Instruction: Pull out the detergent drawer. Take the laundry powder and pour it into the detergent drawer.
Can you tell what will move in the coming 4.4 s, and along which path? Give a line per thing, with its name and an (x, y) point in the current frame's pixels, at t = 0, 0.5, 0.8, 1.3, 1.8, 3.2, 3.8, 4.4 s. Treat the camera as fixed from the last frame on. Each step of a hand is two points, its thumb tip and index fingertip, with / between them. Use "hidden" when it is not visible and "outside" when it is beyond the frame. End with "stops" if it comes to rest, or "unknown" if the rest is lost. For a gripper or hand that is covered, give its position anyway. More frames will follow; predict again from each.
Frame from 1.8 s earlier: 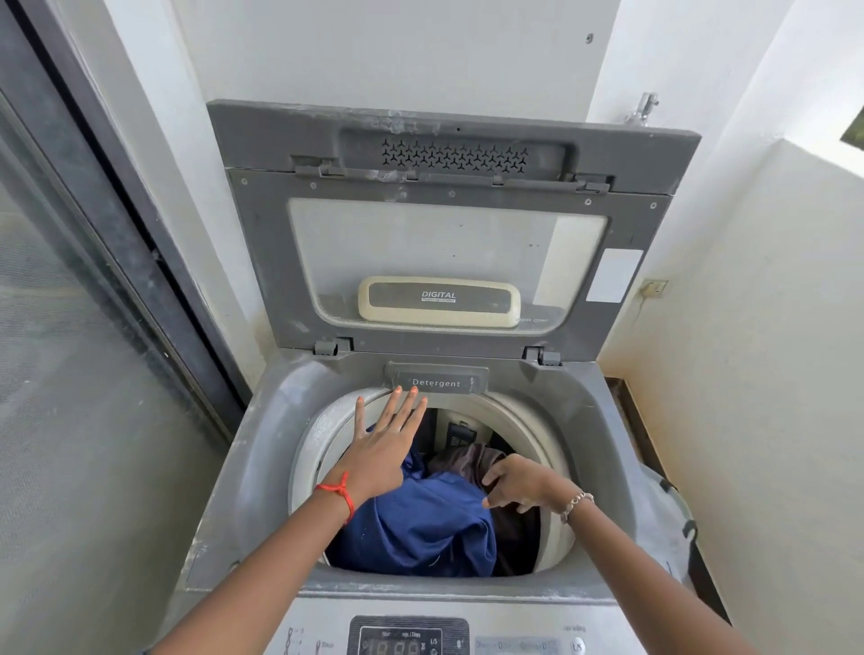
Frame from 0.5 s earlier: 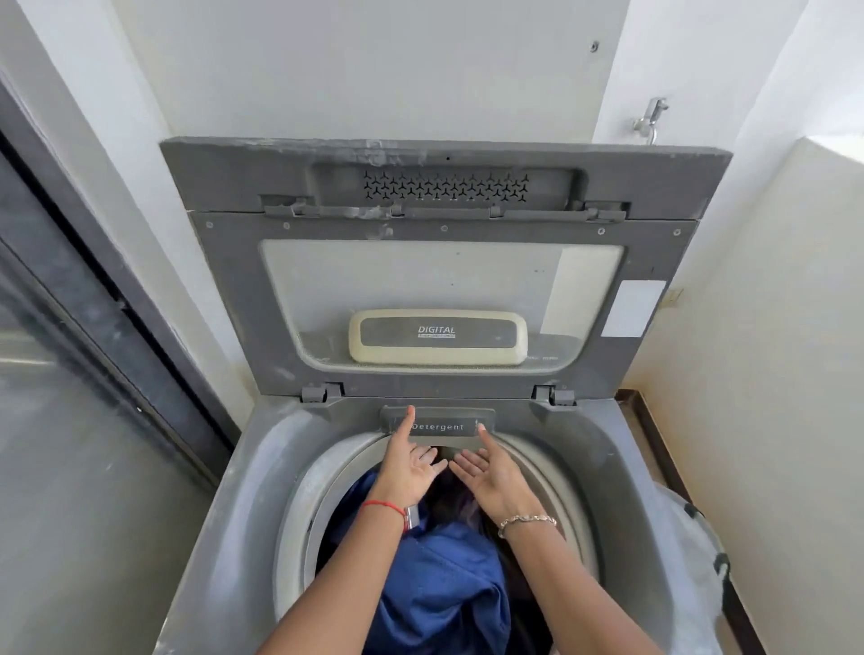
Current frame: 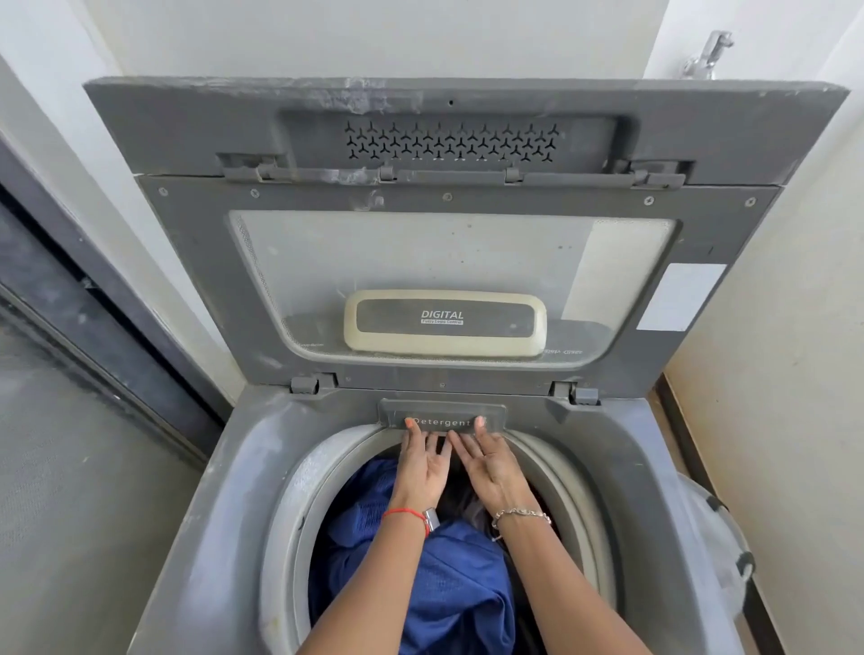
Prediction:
grey detergent drawer: (443, 416) (442, 418) (441, 418) (441, 435) (429, 441) stops
left hand: (411, 418)/(424, 419) (409, 420)/(416, 407) (408, 422)/(414, 408) (404, 453)/(418, 435) (407, 487)/(410, 480) unknown
right hand: (470, 420)/(474, 419) (468, 425)/(478, 435) (469, 426)/(479, 434) (471, 457)/(469, 445) (493, 499)/(484, 489) unknown

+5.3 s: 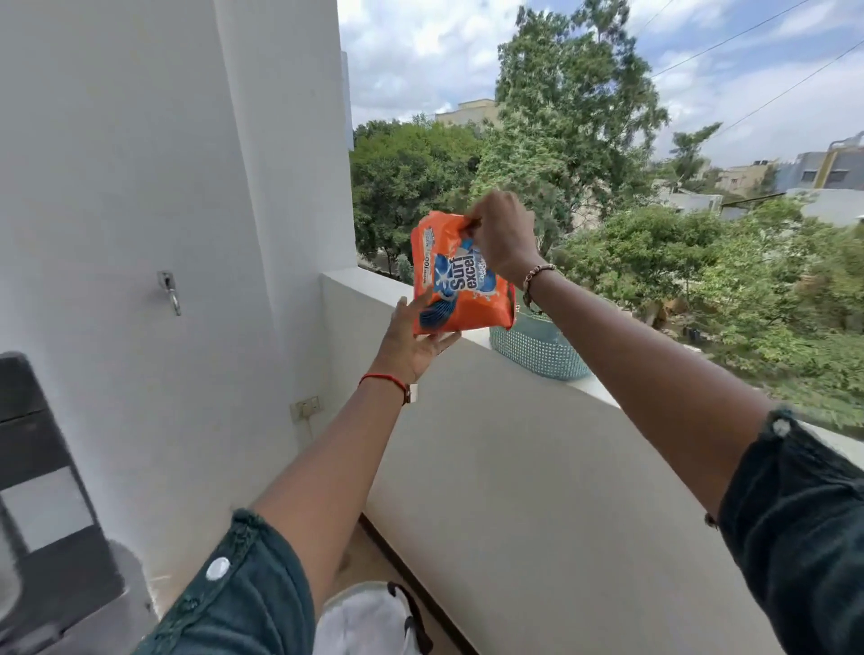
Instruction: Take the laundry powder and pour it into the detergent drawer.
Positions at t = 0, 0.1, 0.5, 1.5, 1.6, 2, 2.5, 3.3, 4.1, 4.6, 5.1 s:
orange laundry powder packet: (460, 273) (409, 298) (60, 481) outside outside outside outside outside outside (152, 485) (508, 281)
left hand: (435, 291)/(434, 292) (392, 326)/(391, 315) (56, 525)/(63, 502) outside outside outside outside outside outside (66, 508)/(90, 482) (461, 275)/(457, 270)
right hand: (475, 222)/(470, 237) (428, 249)/(423, 258) (66, 412)/(47, 408) outside outside outside outside outside outside (103, 544)/(202, 482) (525, 317)/(524, 312)

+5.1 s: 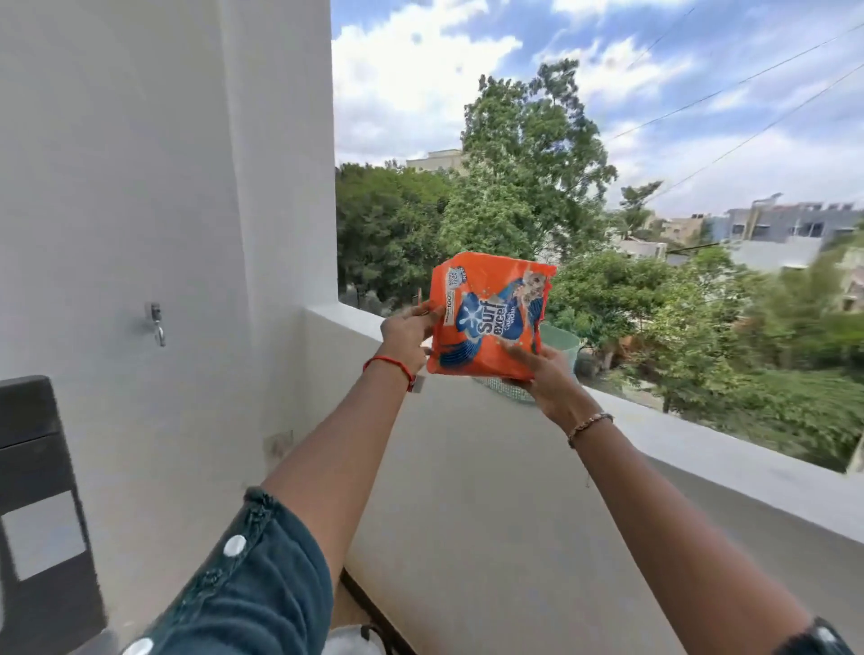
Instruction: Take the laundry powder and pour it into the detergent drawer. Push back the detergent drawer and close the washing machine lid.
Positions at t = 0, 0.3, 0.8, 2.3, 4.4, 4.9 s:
orange laundry powder packet: (489, 316) (535, 287) (527, 341) hidden hidden hidden
left hand: (449, 310)/(446, 306) (498, 288)/(497, 281) (496, 328)/(499, 322) outside unknown
right hand: (503, 347)/(502, 342) (545, 315)/(550, 313) (536, 345)/(549, 347) outside unknown

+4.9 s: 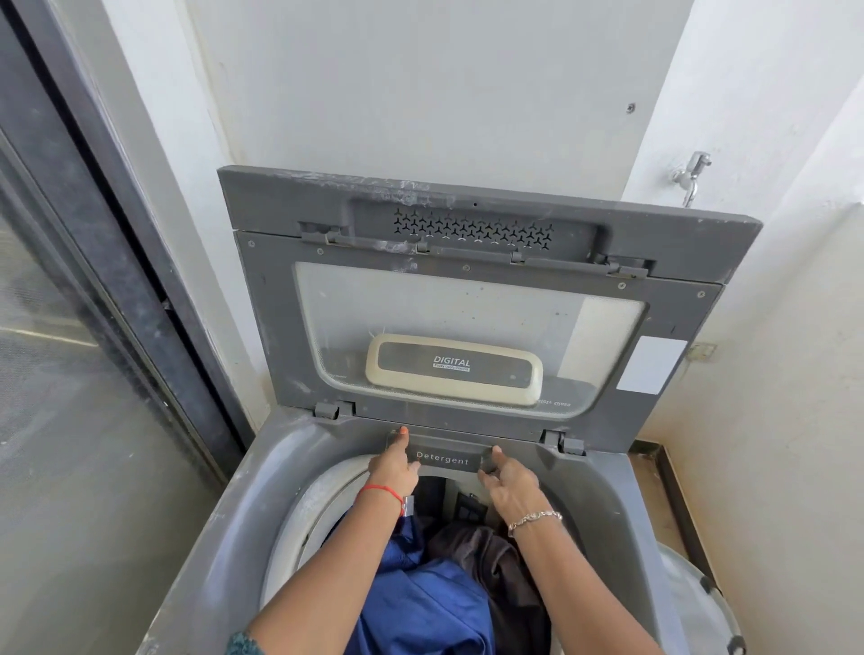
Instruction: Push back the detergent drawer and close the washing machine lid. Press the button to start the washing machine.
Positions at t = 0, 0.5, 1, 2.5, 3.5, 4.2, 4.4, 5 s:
washing machine lid with window: (466, 313) (466, 313) (465, 324) (428, 559) stops
left hand: (416, 437)/(418, 444) (426, 230)/(413, 267) (449, 248)/(456, 176) outside/(402, 643) outside/(402, 630) outside/(399, 628) outside/(399, 628) outside/(398, 629)
right hand: (486, 451)/(487, 456) (478, 202)/(467, 177) (455, 250)/(463, 182) outside/(400, 617) outside/(412, 612) outside outside outside

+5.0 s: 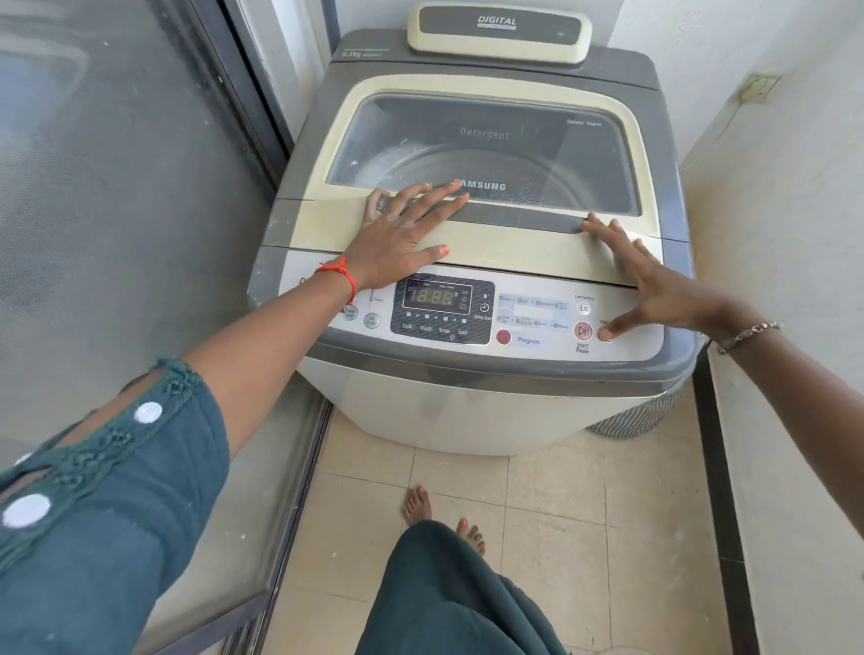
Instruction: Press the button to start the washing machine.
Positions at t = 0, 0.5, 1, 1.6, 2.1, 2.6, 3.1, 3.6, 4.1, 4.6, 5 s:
right hand: (593, 336)/(574, 229) (485, 263)/(549, 202) (412, 324)/(480, 214) (412, 327)/(480, 215) (409, 325)/(481, 217) (412, 325)/(484, 217) (414, 322)/(482, 217) (414, 323)/(480, 218) (414, 323)/(480, 219) (449, 323)/(495, 228) (528, 334)/(527, 243)

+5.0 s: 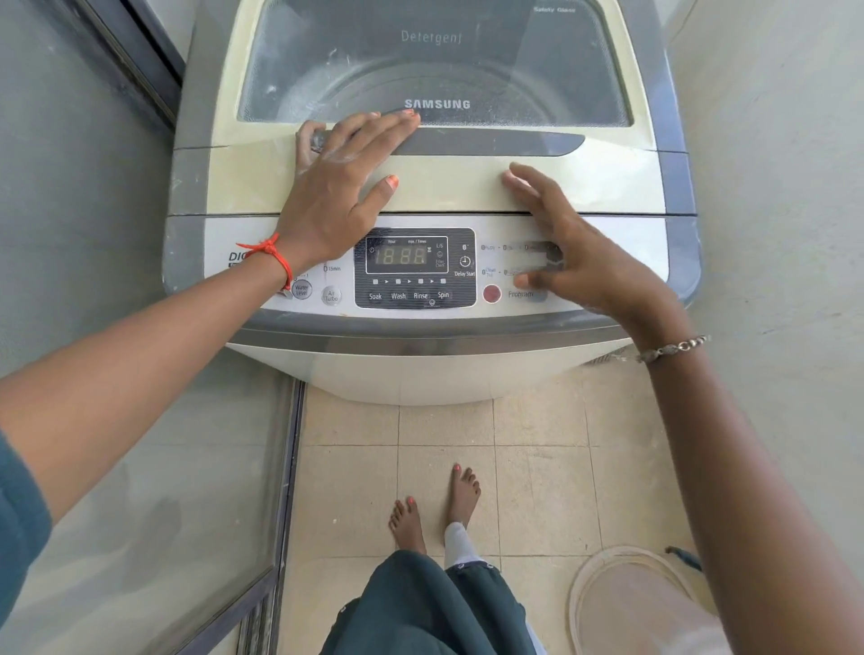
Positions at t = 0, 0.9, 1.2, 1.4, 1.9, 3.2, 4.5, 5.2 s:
left hand: (393, 174)/(414, 115) (392, 177)/(413, 117) (393, 180)/(412, 117) (395, 184)/(413, 119) (394, 179)/(413, 118) (393, 176)/(414, 116) (391, 116)/(364, 59) (385, 114)/(353, 64)
right hand: (518, 286)/(507, 174) (575, 285)/(574, 206) (580, 282)/(585, 186) (572, 282)/(592, 187) (575, 280)/(595, 191) (578, 279)/(598, 193) (550, 105)/(533, 108) (550, 105)/(534, 123)

